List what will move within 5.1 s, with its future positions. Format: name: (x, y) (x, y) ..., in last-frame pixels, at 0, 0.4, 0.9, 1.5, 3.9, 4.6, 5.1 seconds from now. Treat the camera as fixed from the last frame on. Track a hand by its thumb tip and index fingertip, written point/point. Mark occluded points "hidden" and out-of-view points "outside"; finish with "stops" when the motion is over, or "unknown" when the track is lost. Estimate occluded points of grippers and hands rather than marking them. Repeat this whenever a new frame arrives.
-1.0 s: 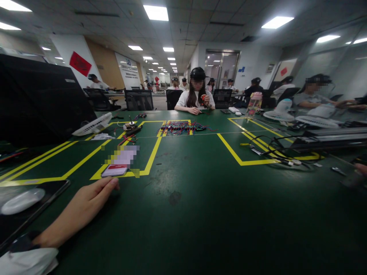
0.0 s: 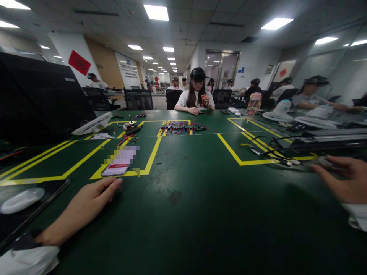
small silver cylindrical motor: (321, 165) (201, 192) (329, 169) stops
left hand: (122, 183)/(117, 192) (121, 184)/(119, 191) (121, 184)/(121, 187) stops
right hand: (301, 166)/(314, 157) (202, 199)/(203, 187) (202, 179)/(200, 179) (211, 190)/(209, 193) unknown

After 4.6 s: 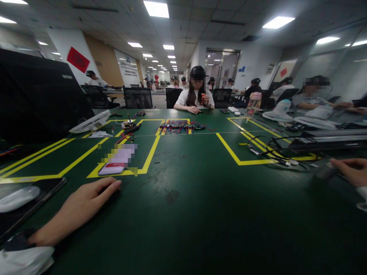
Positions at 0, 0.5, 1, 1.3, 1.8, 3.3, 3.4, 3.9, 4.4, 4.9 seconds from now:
small silver cylindrical motor: (325, 170) (325, 170) (320, 162) (230, 182) (201, 190) (194, 195) (197, 194) (323, 171) stops
tiny dark metal gear: hidden hidden hidden (232, 173) (200, 184) hidden hidden (207, 200) (207, 200) hidden

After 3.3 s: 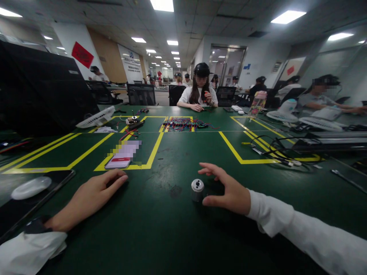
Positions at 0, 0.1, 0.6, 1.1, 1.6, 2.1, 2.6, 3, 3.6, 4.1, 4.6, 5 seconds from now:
small silver cylindrical motor: (197, 190) (200, 189) (327, 173) (330, 172) (330, 172) (330, 172) (330, 172) (330, 172) (330, 172) (325, 170) (200, 187) (200, 188)
tiny dark metal gear: hidden hidden (209, 196) (209, 196) hidden hidden hidden hidden hidden hidden hidden (201, 176)
left hand: (128, 178)/(127, 177) (126, 178)/(127, 176) (126, 178)/(127, 177) (127, 176)/(127, 175) (125, 177)/(126, 176) (127, 178)/(128, 177) (127, 178)/(128, 177) (127, 179)/(128, 177) (125, 177)/(124, 173) stops
right hand: (204, 201)/(200, 167) (199, 198)/(196, 174) (314, 169)/(328, 166) (234, 193)/(230, 180) (262, 164)/(263, 162) (342, 169)/(350, 170) (338, 166)/(345, 168) (337, 166)/(345, 169) (353, 170)/(359, 178) (306, 166)/(316, 156) (196, 196)/(195, 175) (205, 173)/(204, 174)

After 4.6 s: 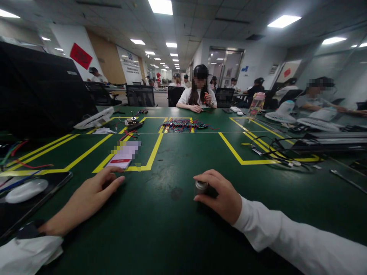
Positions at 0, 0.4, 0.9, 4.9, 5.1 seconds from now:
right hand: (197, 197)/(196, 177) (206, 175)/(204, 175) (213, 188)/(210, 188) (335, 167)/(348, 171) (320, 162)/(350, 153)

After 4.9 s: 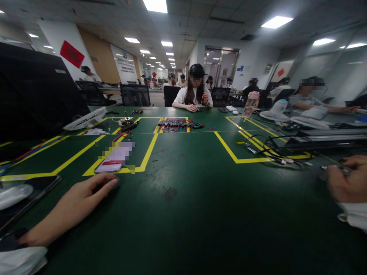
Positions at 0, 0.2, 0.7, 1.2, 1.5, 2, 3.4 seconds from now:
small silver cylindrical motor: (325, 172) (325, 172) (284, 160) (190, 197) stops
tiny dark metal gear: hidden hidden hidden hidden (190, 188) hidden (206, 200)
right hand: (326, 163)/(338, 168) (312, 159)/(339, 150) (285, 163)/(288, 149) (187, 203)/(180, 188) (192, 192)/(188, 184) (207, 198)/(203, 196) (290, 170)/(294, 161)

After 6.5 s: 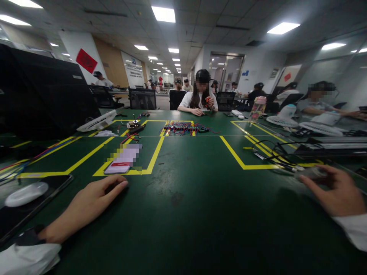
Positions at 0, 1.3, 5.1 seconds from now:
small silver cylindrical motor: (310, 175) (193, 196) (317, 174)
right hand: (292, 176)/(305, 166) (205, 204)/(205, 200) (306, 178)/(319, 169)

